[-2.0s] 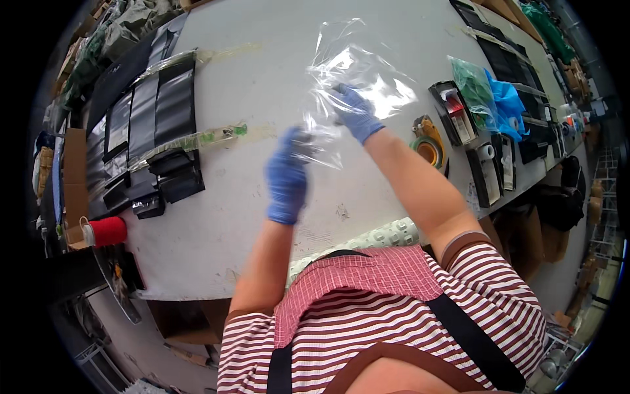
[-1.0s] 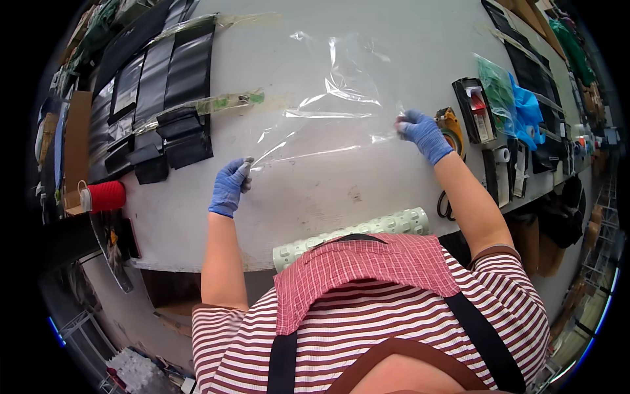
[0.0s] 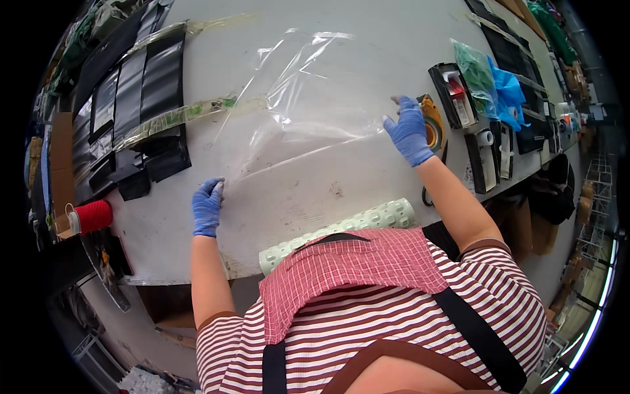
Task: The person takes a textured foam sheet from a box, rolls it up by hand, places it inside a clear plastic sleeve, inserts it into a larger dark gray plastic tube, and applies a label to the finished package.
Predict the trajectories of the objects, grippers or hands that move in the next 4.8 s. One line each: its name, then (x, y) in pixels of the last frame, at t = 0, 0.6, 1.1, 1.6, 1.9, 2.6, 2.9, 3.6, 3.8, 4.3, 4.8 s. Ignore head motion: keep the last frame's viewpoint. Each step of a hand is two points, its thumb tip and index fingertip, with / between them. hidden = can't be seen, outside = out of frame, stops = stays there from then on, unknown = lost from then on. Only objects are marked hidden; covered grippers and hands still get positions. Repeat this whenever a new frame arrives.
clear plastic bag: (305, 103) (309, 102) (310, 137) (312, 139) (300, 128) (309, 106) (322, 104) (322, 135) (326, 149) (331, 154) (331, 157)
left hand: (221, 183)/(222, 180) (228, 183)/(228, 180) (226, 182)/(227, 180) (226, 181)/(228, 183) (220, 184)/(225, 190) (227, 201)/(228, 190) (227, 204)/(225, 189) (251, 229)/(251, 227) (261, 242)/(260, 242) stops
right hand: (382, 118)/(391, 100) (310, 109)/(304, 81) (333, 168)/(322, 143) (344, 192)/(338, 173) (346, 173)/(343, 163) (389, 141)/(394, 135) (398, 137)/(400, 133) (406, 179)/(404, 178) (404, 192)/(403, 189) stops

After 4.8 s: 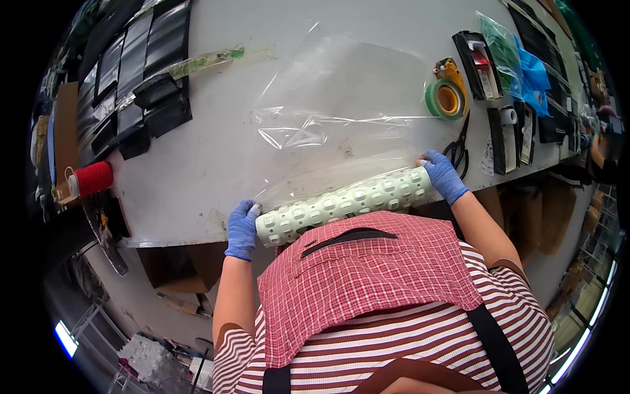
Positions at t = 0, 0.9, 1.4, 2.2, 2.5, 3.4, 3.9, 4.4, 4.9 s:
clear plastic bag: (343, 116) (338, 117) (335, 104) (339, 112) (337, 107) (333, 100) (320, 92) (317, 76) (329, 121)
pale green textured mat: (345, 203) (343, 203) (333, 176) (335, 180) (334, 181) (330, 172) (323, 153) (315, 124) (327, 164)
left hand: (258, 205)/(259, 205) (259, 211)/(262, 211) (244, 183)/(245, 183) (243, 193)/(235, 194) (248, 192)/(245, 185) (253, 182)/(246, 179) (310, 176)/(309, 135) (309, 147)/(298, 102) (268, 152)/(260, 130)
right hand: (418, 161)/(417, 159) (417, 158)/(414, 159) (413, 135)/(412, 136) (410, 152)/(421, 144) (410, 156)/(419, 150) (397, 148)/(410, 148) (382, 143)/(384, 117) (348, 139)/(334, 98) (352, 164)/(333, 141)

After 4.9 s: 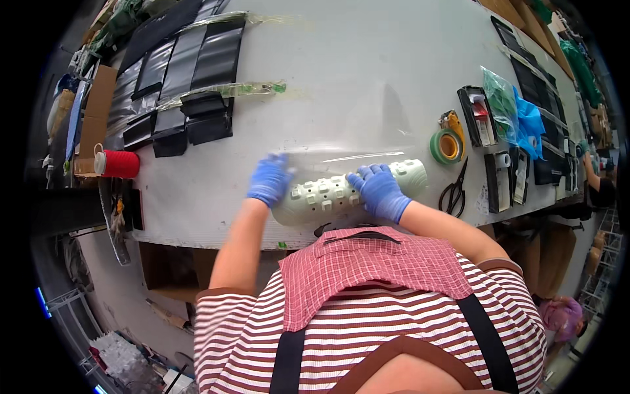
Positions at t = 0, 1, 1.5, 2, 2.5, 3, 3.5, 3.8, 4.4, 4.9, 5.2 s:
clear plastic bag: (349, 158) (336, 126) (344, 163) (342, 174) (344, 183) (341, 182) (341, 184) (342, 183) (344, 184) (351, 181) (362, 181)
pale green textured mat: (346, 191) (341, 147) (343, 183) (341, 181) (343, 190) (341, 188) (341, 189) (342, 188) (343, 189) (349, 185) (360, 185)
left hand: (293, 178)/(289, 158) (338, 167)/(337, 135) (327, 192)/(327, 175) (338, 191)/(334, 167) (338, 203)/(336, 174) (338, 204)/(336, 174) (337, 204)/(337, 172) (338, 203)/(337, 170) (341, 203)/(340, 174) (340, 202)/(339, 176) (341, 203)/(339, 179)
right hand: (365, 196)/(351, 175) (352, 161)/(342, 129) (354, 204)/(342, 167) (348, 188)/(347, 164) (347, 159)/(342, 153) (344, 161)/(344, 154) (343, 129)/(342, 128) (341, 162)/(342, 151) (343, 151)/(343, 148) (477, 130)/(481, 125) (392, 309)/(391, 311)

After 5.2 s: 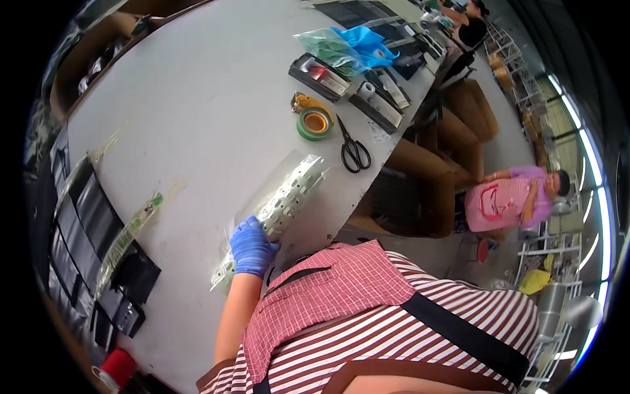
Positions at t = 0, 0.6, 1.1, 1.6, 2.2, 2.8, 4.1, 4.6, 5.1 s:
clear plastic bag: (274, 209) (256, 226) (247, 207) (243, 178) (236, 224) (241, 161) (254, 218) (273, 220) (288, 226)
pale green textured mat: (276, 213) (259, 230) (247, 207) (243, 178) (236, 224) (241, 161) (256, 218) (273, 220) (288, 226)
dark gray plastic mailer bag: hidden hidden hidden hidden hidden (106, 222) (160, 233) (176, 231) (175, 227)
left hand: (276, 239)/(257, 224) (219, 257)/(205, 255) (247, 229)/(219, 204) (228, 225)/(213, 197) (194, 272)/(175, 253) (137, 269)/(133, 265) (231, 231)/(227, 227) (217, 230)/(214, 229) (214, 242)/(200, 245)
right hand: (396, 265)/(396, 267) (294, 220)/(267, 191) (269, 188)/(260, 166) (387, 269)/(389, 270) (286, 226)/(258, 198) (276, 191)/(262, 152) (312, 226)/(285, 193) (326, 220)/(291, 200) (310, 239)/(285, 209)

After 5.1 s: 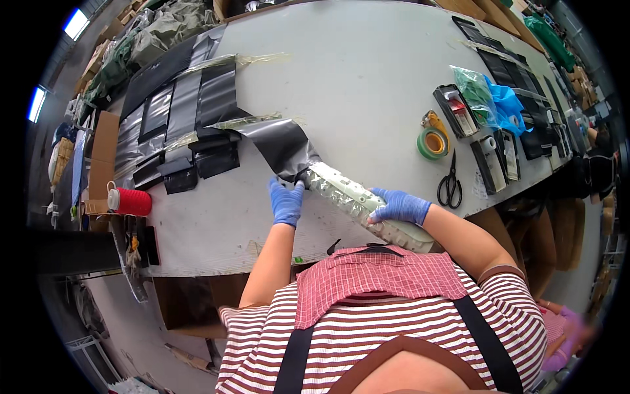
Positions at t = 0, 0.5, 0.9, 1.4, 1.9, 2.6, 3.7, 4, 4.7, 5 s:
clear plastic bag: (364, 205) (353, 180) (343, 181) hidden hidden hidden hidden hidden hidden hidden
pale green textured mat: (364, 205) (353, 180) (343, 181) hidden hidden hidden hidden hidden hidden hidden
dark gray plastic mailer bag: (279, 144) (284, 123) (290, 112) (354, 161) (353, 140) (335, 131) (355, 132) (360, 130) stops
small white paper card: hidden hidden hidden hidden hidden (460, 120) (363, 209) (359, 208) hidden hidden
left hand: (300, 176)/(287, 169) (314, 162)/(312, 161) (312, 148)/(313, 147) (342, 236)/(343, 233) (353, 207)/(346, 211) (334, 187)/(329, 194) (343, 193)/(336, 179) (349, 192)/(350, 178) (359, 182)/(358, 177) (350, 177)/(351, 174)
right hand: (373, 221)/(371, 190) (353, 200)/(363, 166) (344, 132)/(347, 129) (376, 233)/(369, 227) (368, 201)/(366, 199) (460, 126)/(460, 124) (372, 204)/(370, 205) (364, 208)/(364, 210) (364, 179)/(362, 182) (358, 170)/(355, 171)

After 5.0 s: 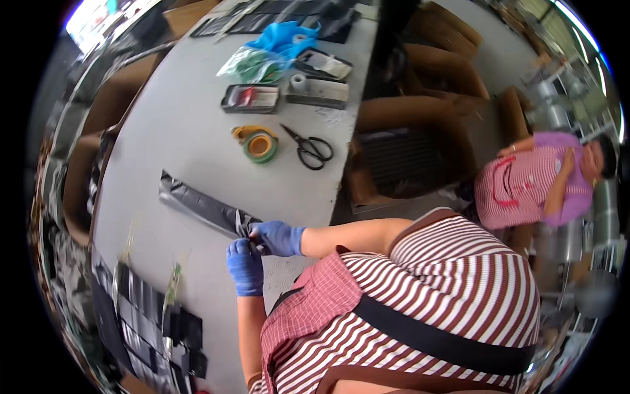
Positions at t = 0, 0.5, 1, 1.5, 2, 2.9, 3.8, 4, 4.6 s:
dark gray plastic mailer bag: (212, 211) (215, 213) (216, 206) (218, 211) (215, 209) (204, 195) (222, 226) (220, 226) hidden
white printed shipping label: hidden hidden hidden hidden hidden hidden (319, 85) (320, 92) (315, 99)
left hand: (251, 242)/(249, 240) (253, 249)/(250, 247) (262, 241)/(267, 241) (256, 244)/(258, 245) (255, 228)/(241, 218) (244, 221)/(239, 225) (270, 244)/(229, 238) (268, 249)/(229, 238) unknown
right hand: (248, 233)/(247, 236) (272, 217)/(274, 209) (271, 240)/(265, 235) (329, 236)/(328, 234) (287, 216)/(291, 213) (244, 202)/(244, 193) (316, 104)/(314, 102) (330, 108)/(329, 105) (329, 106)/(326, 104)

